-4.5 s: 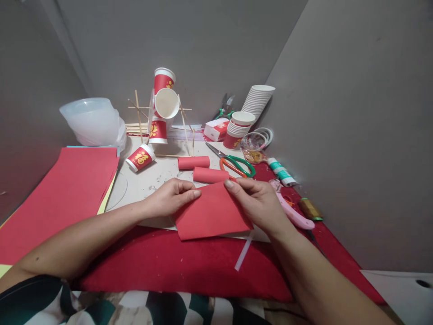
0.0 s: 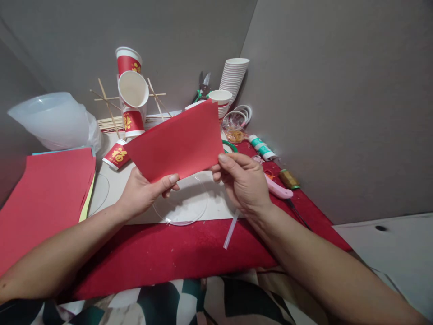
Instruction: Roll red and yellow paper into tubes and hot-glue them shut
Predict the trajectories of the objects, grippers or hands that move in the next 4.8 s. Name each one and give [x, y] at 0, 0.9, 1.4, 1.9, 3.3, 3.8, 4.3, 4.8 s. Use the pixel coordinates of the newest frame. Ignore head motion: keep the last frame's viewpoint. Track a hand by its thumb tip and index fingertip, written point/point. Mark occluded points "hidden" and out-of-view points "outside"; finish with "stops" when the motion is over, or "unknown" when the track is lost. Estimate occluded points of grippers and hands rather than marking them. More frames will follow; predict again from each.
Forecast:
folded red paper stack: [178, 144] [209, 140] [207, 143] [198, 159] [188, 188] [189, 191] [189, 191] [189, 203]
left hand: [179, 176]/[173, 178] [178, 172]/[175, 164] [182, 176]/[184, 172] [179, 173]/[177, 181] [176, 171]/[177, 173] [173, 167]/[178, 174] [177, 171]/[178, 176] [182, 178]/[184, 183]
right hand: [221, 152]/[220, 159] [203, 166]/[205, 175] [197, 172]/[198, 179] [238, 148]/[226, 144] [201, 166]/[201, 179] [203, 166]/[203, 181] [203, 164]/[203, 174] [193, 186]/[202, 196]

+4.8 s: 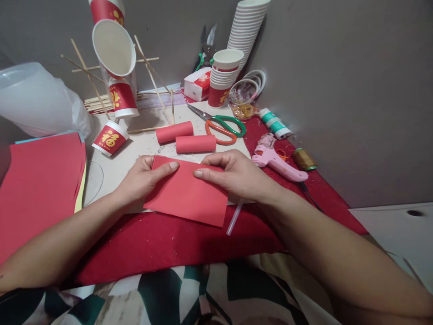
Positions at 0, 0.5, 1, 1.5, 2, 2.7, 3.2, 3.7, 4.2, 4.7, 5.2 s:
folded red paper stack: [188, 191] [189, 168] [201, 190] [202, 177] [200, 224] [218, 179] [208, 160] [193, 195] [188, 194] [198, 131] [170, 138]
left hand: [179, 164]/[182, 169] [168, 150]/[173, 158] [174, 156]/[174, 175] [178, 160]/[173, 181] [199, 192]/[173, 202] [178, 161]/[171, 181] [159, 136]/[169, 150] [181, 165]/[179, 175] [176, 160]/[168, 175] [161, 138]/[168, 141] [174, 155]/[176, 156]
right hand: [193, 173]/[203, 183] [199, 159]/[196, 166] [201, 153]/[201, 159] [213, 140]/[212, 149] [193, 178]/[204, 187] [225, 136]/[236, 150] [238, 119]/[241, 137] [206, 151]/[209, 168] [199, 173]/[223, 185] [227, 126]/[226, 147] [205, 147]/[216, 161]

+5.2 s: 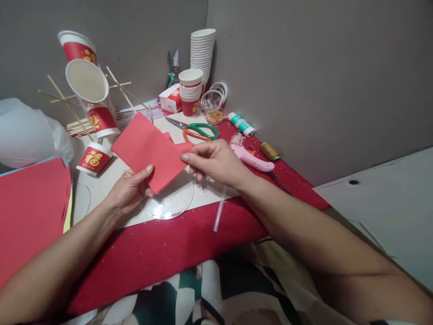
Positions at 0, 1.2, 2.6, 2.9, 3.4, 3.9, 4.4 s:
folded red paper stack: [149, 153] [146, 152] [136, 145] [136, 145] [137, 147] [140, 148] [142, 149]
orange and green scissors: [193, 130] [199, 124] [211, 197] [211, 197] [210, 199] [212, 197] [212, 194]
left hand: [155, 167]/[158, 168] [143, 161]/[148, 159] [129, 154]/[136, 147] [130, 154]/[138, 149] [129, 155]/[136, 150] [134, 157]/[141, 153] [140, 157]/[146, 156]
right hand: [179, 156]/[191, 167] [200, 133]/[203, 128] [218, 195]/[204, 224] [218, 196]/[204, 224] [216, 198]/[201, 227] [218, 197]/[203, 225] [216, 192]/[206, 222]

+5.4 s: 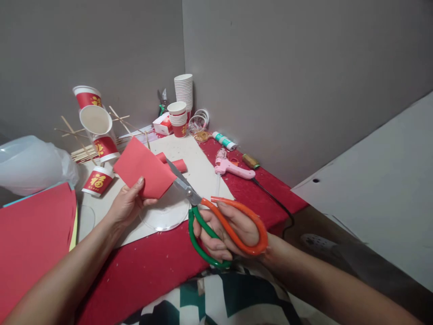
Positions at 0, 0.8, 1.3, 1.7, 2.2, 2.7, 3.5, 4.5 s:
folded red paper stack: [143, 169] [145, 172] [143, 173] [148, 175] [150, 175] [152, 177] [155, 178] [162, 183]
left hand: [145, 180]/[147, 175] [146, 182]/[149, 178] [146, 183]/[152, 179] [148, 185]/[155, 183] [151, 186]/[159, 185] [152, 188]/[159, 186] [155, 190]/[163, 190] [161, 196]/[167, 194]
right hand: [209, 204]/[200, 234] [209, 205]/[197, 238] [212, 204]/[198, 240] [209, 205]/[204, 236] [210, 201]/[202, 234] [212, 198]/[198, 233] [213, 195]/[205, 232] [212, 193]/[202, 224]

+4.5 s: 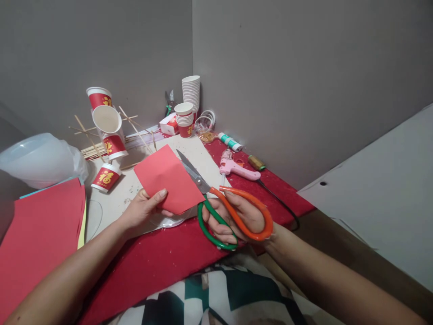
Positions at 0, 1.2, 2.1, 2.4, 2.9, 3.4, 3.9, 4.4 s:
folded red paper stack: [168, 180] [170, 182] [154, 177] [148, 167] [139, 173] [129, 213] stops
single red paper piece: hidden hidden hidden [161, 166] [156, 170] [164, 149] [150, 183] [158, 184]
orange and green scissors: [213, 196] [215, 150] [180, 147] stops
left hand: [167, 192]/[173, 191] [170, 197]/[172, 198] [157, 186]/[159, 178] [137, 169]/[152, 179] [129, 165]/[128, 183] [115, 174]/[115, 169] [139, 176]/[141, 168] [147, 183]/[153, 174]
right hand: [217, 191]/[206, 220] [212, 149]/[214, 168] [168, 148]/[173, 156] [168, 153]/[180, 157] [169, 155]/[177, 158] [179, 154]/[182, 156] [164, 179]/[173, 188] [168, 178]/[175, 181]

